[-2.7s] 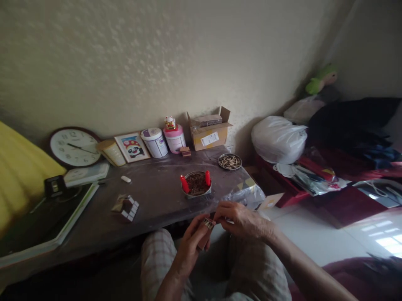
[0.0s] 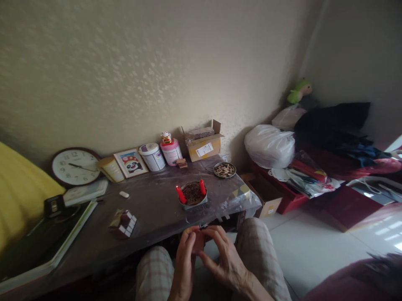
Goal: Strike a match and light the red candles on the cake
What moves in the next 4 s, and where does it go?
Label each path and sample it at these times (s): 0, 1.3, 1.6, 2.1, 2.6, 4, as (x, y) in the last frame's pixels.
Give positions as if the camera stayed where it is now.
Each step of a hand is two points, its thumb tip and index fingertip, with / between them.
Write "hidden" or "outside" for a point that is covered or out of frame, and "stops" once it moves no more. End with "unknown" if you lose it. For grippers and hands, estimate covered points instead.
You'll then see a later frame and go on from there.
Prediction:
small brown matchbox: (199, 241) (199, 235) (199, 234) (200, 236) (201, 235) (199, 230)
wooden matchstick: (203, 227) (216, 220) (210, 223) (204, 229) (204, 228) (204, 224)
right hand: (203, 253)/(200, 234) (224, 220)/(221, 218) (219, 224)/(216, 222) (211, 234)/(207, 233) (211, 233)/(207, 233) (212, 227)/(207, 227)

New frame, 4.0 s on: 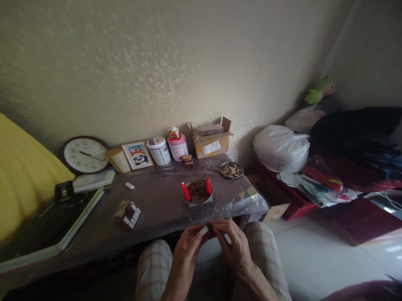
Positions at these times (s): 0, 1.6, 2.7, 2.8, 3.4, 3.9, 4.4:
small brown matchbox: (205, 232) (187, 236) stops
wooden matchstick: (210, 226) (229, 192) (218, 183) (217, 182) (213, 180) stops
left hand: (199, 232)/(205, 227) (182, 237)/(187, 232) (182, 236)/(187, 232) (182, 237)/(187, 232) (180, 237)/(186, 233) stops
right hand: (218, 229)/(213, 229) (236, 192)/(233, 197) (223, 184)/(224, 186) (222, 183)/(223, 185) (217, 180)/(217, 183) stops

